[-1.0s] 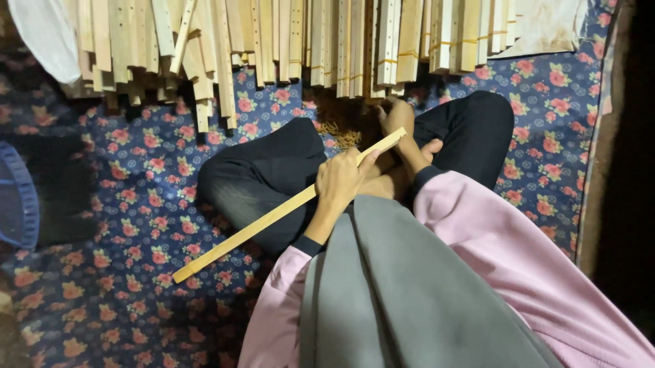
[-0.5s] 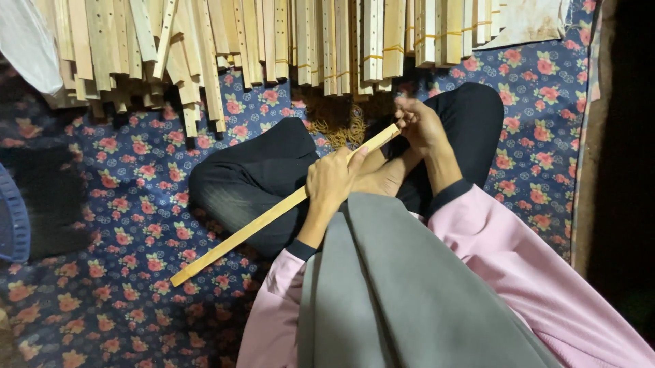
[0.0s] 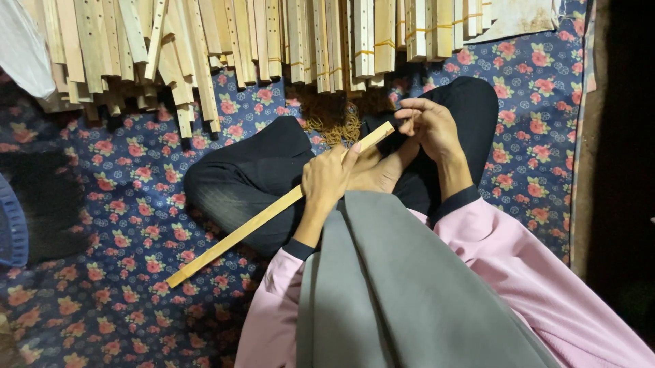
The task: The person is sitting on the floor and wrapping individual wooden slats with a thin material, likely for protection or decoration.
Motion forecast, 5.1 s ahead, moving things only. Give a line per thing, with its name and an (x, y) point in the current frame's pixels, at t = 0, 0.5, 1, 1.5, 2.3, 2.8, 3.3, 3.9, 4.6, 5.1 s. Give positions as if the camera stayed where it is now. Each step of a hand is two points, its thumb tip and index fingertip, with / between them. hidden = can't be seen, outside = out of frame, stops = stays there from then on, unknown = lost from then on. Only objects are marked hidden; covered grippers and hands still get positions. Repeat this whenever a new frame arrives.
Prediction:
bundle of wooden slats: (280, 204) (281, 203) (285, 200) (285, 208) (284, 214) (269, 218) (252, 211) outside outside outside
yellow rubber band: (399, 123) (373, 136) (376, 148) (382, 148) (393, 160) (393, 172) hidden hidden hidden (407, 68)
left hand: (359, 148)/(345, 160) (359, 149)/(344, 162) (352, 137)/(340, 154) (363, 159)/(349, 170) (374, 169)/(355, 179) (378, 179)/(356, 188) (377, 178)/(355, 188) (406, 26)/outside outside (268, 111)/(265, 108)
right hand: (417, 119)/(405, 101) (374, 142)/(363, 121) (431, 174)/(425, 198) (403, 136)/(397, 127) (401, 173)/(391, 155) (394, 188)/(385, 174) (377, 190)/(373, 183) (387, 73)/(399, 44) (387, 39)/(395, 13) (281, 114)/(278, 111)

